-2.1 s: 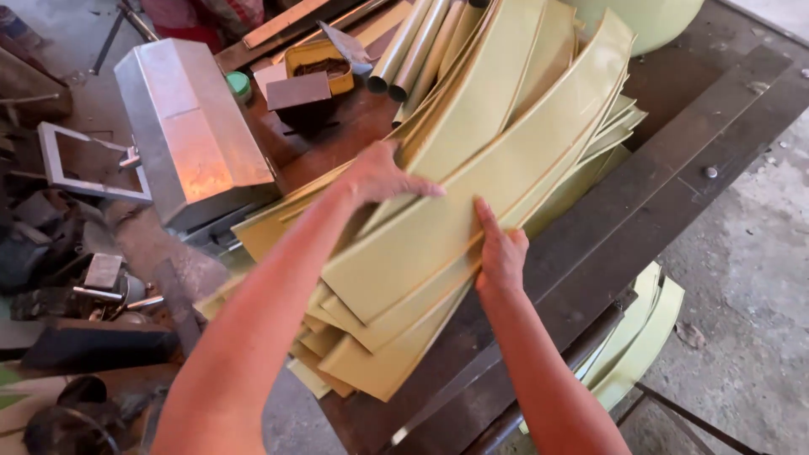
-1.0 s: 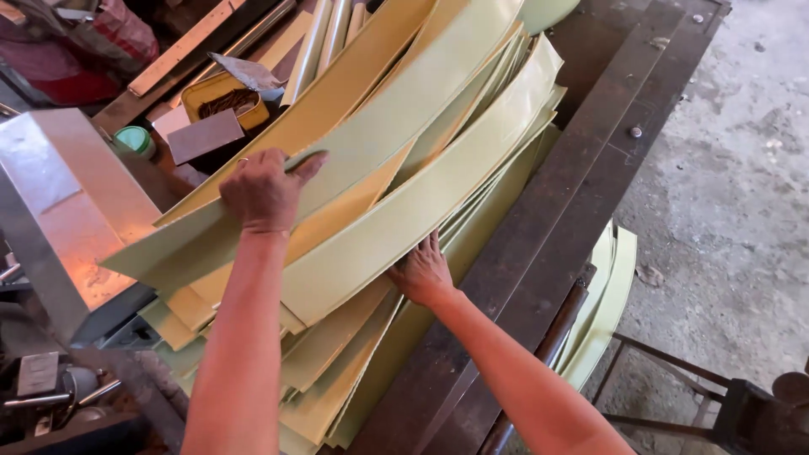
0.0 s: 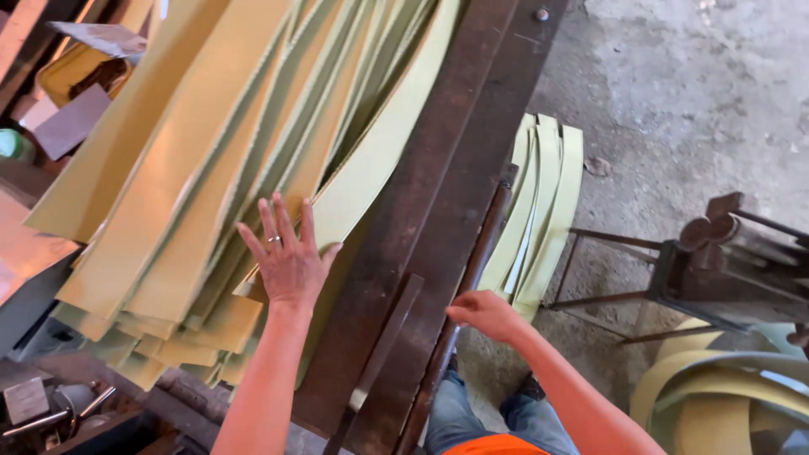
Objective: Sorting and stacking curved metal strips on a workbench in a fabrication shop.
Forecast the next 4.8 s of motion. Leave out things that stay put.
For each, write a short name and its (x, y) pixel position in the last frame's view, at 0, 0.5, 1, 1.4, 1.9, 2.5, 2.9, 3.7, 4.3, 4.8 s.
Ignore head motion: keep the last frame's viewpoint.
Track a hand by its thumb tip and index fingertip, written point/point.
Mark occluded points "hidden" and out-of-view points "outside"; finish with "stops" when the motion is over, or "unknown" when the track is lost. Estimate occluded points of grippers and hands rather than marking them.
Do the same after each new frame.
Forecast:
bundle of curved yellow-green metal strips: (240, 158) (217, 172) stops
bundle of curved yellow-green metal strips: (537, 212) (537, 212) (537, 212) (494, 254) stops
left hand: (338, 246)/(302, 198) (497, 267)/(483, 260) (460, 266)/(446, 257) (444, 244)/(424, 239) (479, 230)/(471, 234) (459, 238)/(438, 239) (462, 241)/(436, 239) (472, 240)/(457, 244) (479, 257)/(460, 253) (472, 256)/(457, 257)
right hand: (450, 313)/(452, 315) (548, 328)/(544, 337) (512, 279)/(521, 282) (502, 267)/(527, 272) (520, 259)/(521, 274) (490, 261)/(503, 267) (503, 258)/(508, 266) (493, 256)/(494, 263) (493, 257)/(512, 263) (496, 254)/(501, 263)

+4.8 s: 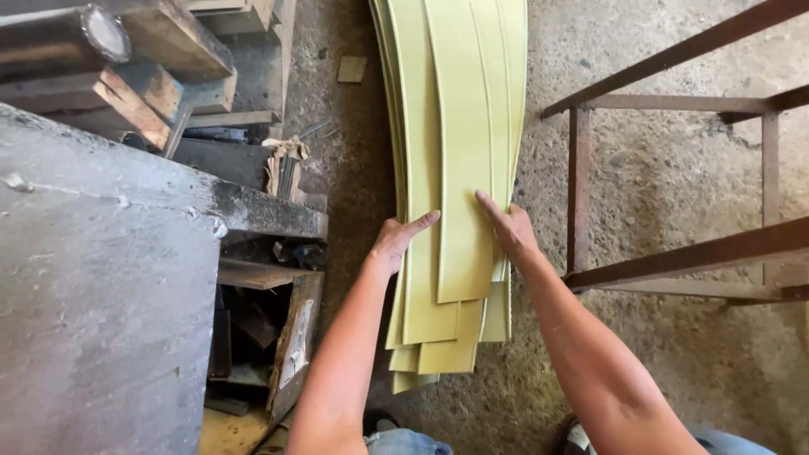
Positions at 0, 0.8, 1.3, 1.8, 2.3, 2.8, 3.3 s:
bundle of curved yellow-green metal strips: (458, 177) (456, 166) (441, 168) (446, 158) (432, 138) (451, 111) hidden
left hand: (431, 219)/(409, 230) (442, 190)/(408, 203) (421, 199)/(387, 209) (433, 198)/(402, 195) (426, 157)/(364, 94) (447, 115)/(349, 31) unknown
right hand: (481, 199)/(496, 216) (498, 180)/(479, 185) (499, 166)/(466, 176) (473, 189)/(465, 189) (465, 164)/(440, 157) (518, 160)/(475, 149) unknown

